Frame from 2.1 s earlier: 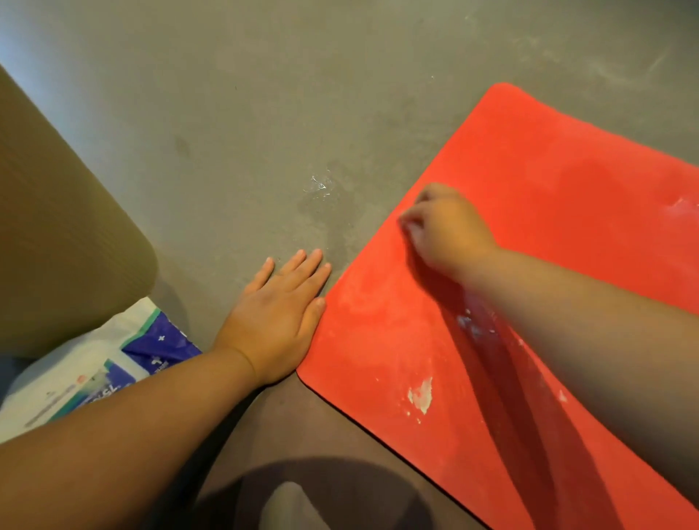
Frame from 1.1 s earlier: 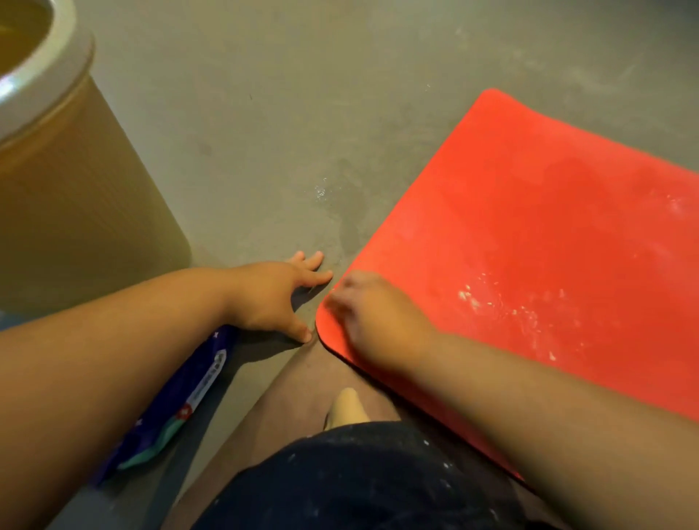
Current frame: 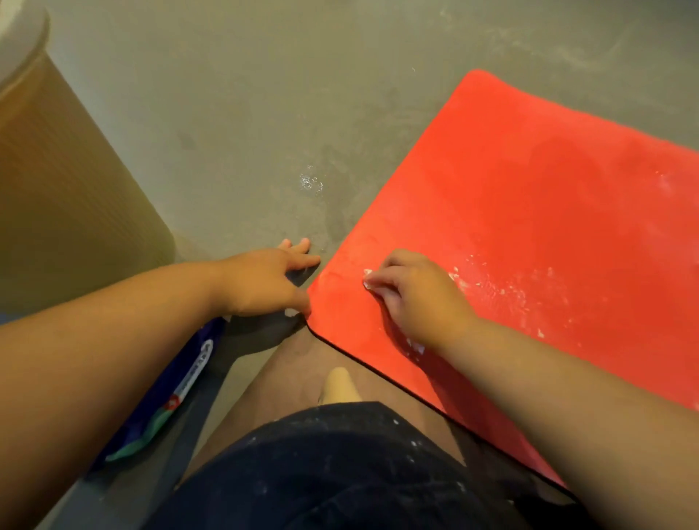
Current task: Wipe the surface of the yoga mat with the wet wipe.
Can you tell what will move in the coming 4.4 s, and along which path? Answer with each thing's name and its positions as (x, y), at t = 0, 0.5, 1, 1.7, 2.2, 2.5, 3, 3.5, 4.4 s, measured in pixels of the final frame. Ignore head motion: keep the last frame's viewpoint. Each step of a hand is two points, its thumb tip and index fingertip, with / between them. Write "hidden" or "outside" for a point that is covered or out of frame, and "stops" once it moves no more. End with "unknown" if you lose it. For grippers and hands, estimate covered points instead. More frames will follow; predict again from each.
crumpled white wet wipe: (367, 278) (388, 258) (391, 273) (364, 364) (398, 362) (409, 380) (421, 358) (426, 385) (447, 384)
left hand: (316, 310)/(327, 250) (340, 264)/(340, 233) (337, 261)/(338, 233) (339, 261)/(339, 233) (339, 262)/(339, 233) (337, 261)/(339, 234) (337, 262)/(339, 230) (336, 262)/(338, 232) (404, 344)/(430, 284)
right hand: (372, 295)/(365, 299) (389, 265)/(380, 263) (397, 285)/(384, 286) (371, 385)/(361, 388) (409, 378)/(397, 383) (421, 408)/(408, 413) (426, 386)/(412, 386) (429, 409)/(419, 422) (456, 387)/(439, 386)

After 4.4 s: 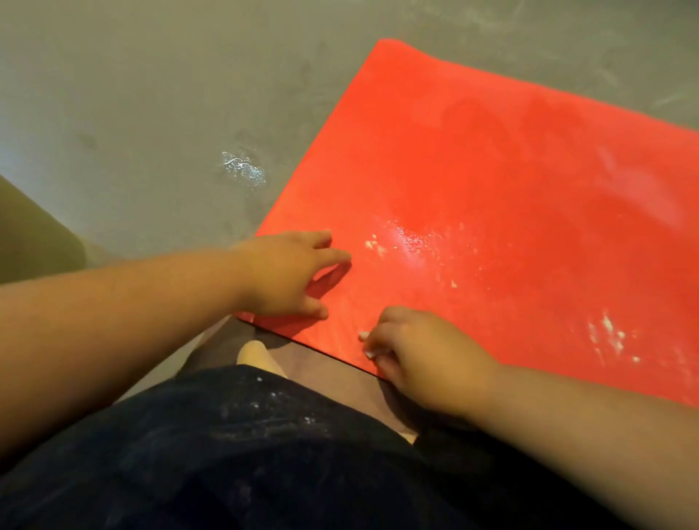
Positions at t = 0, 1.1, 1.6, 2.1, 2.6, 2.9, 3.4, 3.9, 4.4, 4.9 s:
crumpled white wet wipe: (366, 342) (438, 338) (454, 279) (484, 266) (466, 261) (432, 294) (432, 265) (434, 245) (449, 224) (441, 218)
left hand: (327, 313)/(349, 254) (307, 327)/(365, 257) (307, 328)/(364, 257) (308, 328)/(366, 256) (307, 326)/(347, 235) (307, 326)/(348, 235) (306, 323)/(346, 235) (306, 323)/(346, 233) stops
right hand: (372, 343)/(361, 346) (453, 335)/(443, 331) (453, 278)/(446, 269) (494, 264)/(486, 266) (471, 257)/(466, 254) (433, 286)/(427, 284) (431, 263)/(428, 263) (440, 243)/(433, 242) (454, 225)/(448, 220) (454, 218)/(447, 216)

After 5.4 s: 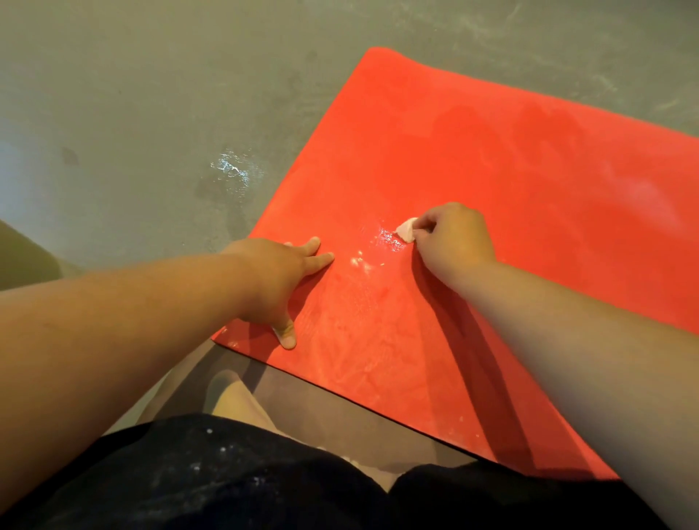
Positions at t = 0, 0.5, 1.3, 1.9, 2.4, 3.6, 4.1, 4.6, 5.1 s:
crumpled white wet wipe: (407, 229) (388, 227) (358, 253) (353, 252) (378, 273) (355, 243) (370, 283) (363, 242) (374, 282)
left hand: (288, 347)/(336, 247) (288, 346)/(338, 247) (286, 346)/(336, 246) (287, 346)/(337, 245) (369, 302)/(380, 238) (356, 241)/(348, 248) (369, 275)/(374, 278) (357, 237)/(359, 237) (373, 282)/(371, 287)
right hand: (426, 227)/(416, 226) (405, 224)/(391, 224) (365, 241)/(360, 241) (367, 247)/(360, 246) (424, 289)/(409, 240) (423, 295)/(408, 272) (424, 290)/(407, 270) (424, 293)/(400, 271) (430, 285)/(404, 269)

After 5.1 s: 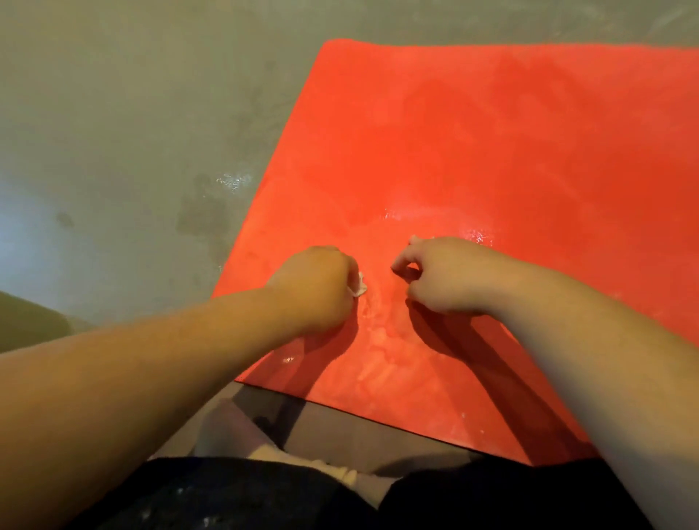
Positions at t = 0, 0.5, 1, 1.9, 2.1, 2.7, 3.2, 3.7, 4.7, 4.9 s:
crumpled white wet wipe: (359, 285) (334, 356) (364, 411) (438, 415) (473, 422) (504, 301) (531, 250) (521, 228) (541, 190) (434, 211)
left hand: (357, 286)/(358, 290) (291, 349)/(318, 258) (312, 374)/(341, 258) (325, 369)/(346, 254) (326, 373)/(346, 254) (348, 371)/(365, 247) (343, 370)/(367, 251) (346, 367)/(369, 250) (345, 321)/(345, 218) (335, 308)/(320, 219)
right hand: (415, 278)/(388, 266) (346, 355)/(336, 352) (384, 413)/(360, 410) (446, 411)/(452, 414) (474, 406)/(489, 418) (509, 303)/(517, 300) (537, 252)/(546, 261) (534, 231)/(532, 237) (549, 182)/(557, 193) (445, 225)/(433, 227)

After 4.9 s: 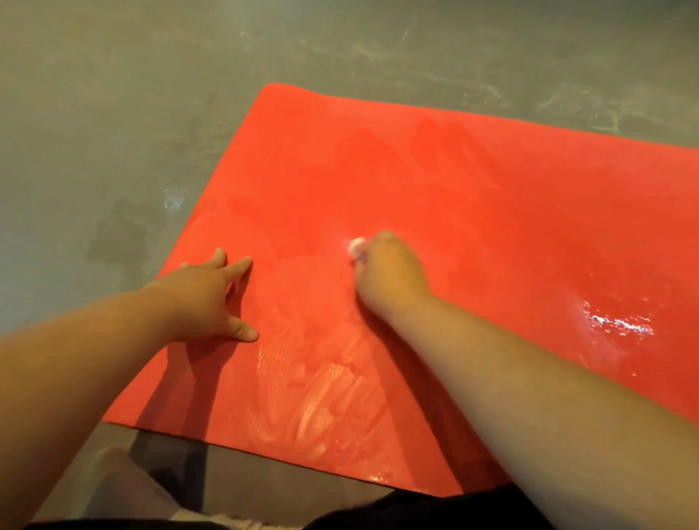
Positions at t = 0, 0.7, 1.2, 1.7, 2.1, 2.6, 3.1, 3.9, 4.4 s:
crumpled white wet wipe: (357, 248) (383, 228) (353, 221) (319, 223) (274, 240) (246, 252) (243, 276) (234, 315) (267, 263)
left hand: (257, 342)/(248, 251) (260, 338)/(253, 249) (254, 340)/(253, 246) (246, 312)/(239, 233) (223, 327)/(233, 232) (225, 325)/(222, 226) (225, 322)/(223, 224) (227, 313)/(225, 222) (231, 215)/(231, 211)
right hand: (367, 262)/(356, 263) (391, 227)/(393, 231) (359, 221)/(364, 227) (334, 223)/(324, 221) (278, 239)/(279, 243) (247, 256)/(251, 257) (259, 284)/(254, 285) (252, 323)/(241, 320) (275, 274)/(277, 275)

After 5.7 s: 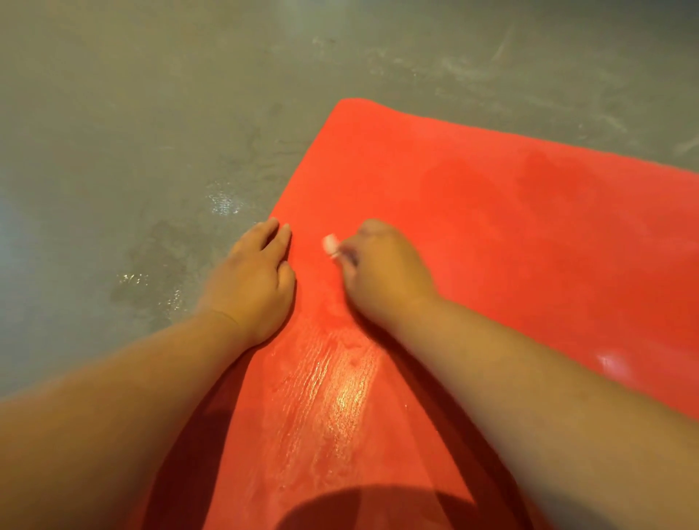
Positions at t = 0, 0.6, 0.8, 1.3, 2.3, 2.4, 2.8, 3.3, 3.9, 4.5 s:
crumpled white wet wipe: (332, 247) (347, 231) (432, 197) (475, 190) (467, 189) (416, 221) (500, 252) (516, 321) (492, 320) (477, 293)
left hand: (284, 255)/(285, 221) (285, 261)/(295, 224) (285, 261)/(294, 224) (329, 236)/(335, 221) (334, 233)/(342, 205) (335, 235)/(339, 209) (398, 251)/(383, 209) (455, 356)/(432, 264) (444, 362)/(430, 263) (427, 253)/(410, 209)
right hand: (345, 247)/(345, 250) (361, 227)/(362, 228) (443, 198)/(446, 204) (482, 192)/(492, 203) (479, 197)/(469, 192) (431, 226)/(414, 220) (516, 264)/(495, 256) (539, 333)/(520, 328) (516, 331)/(495, 316) (508, 292)/(486, 288)

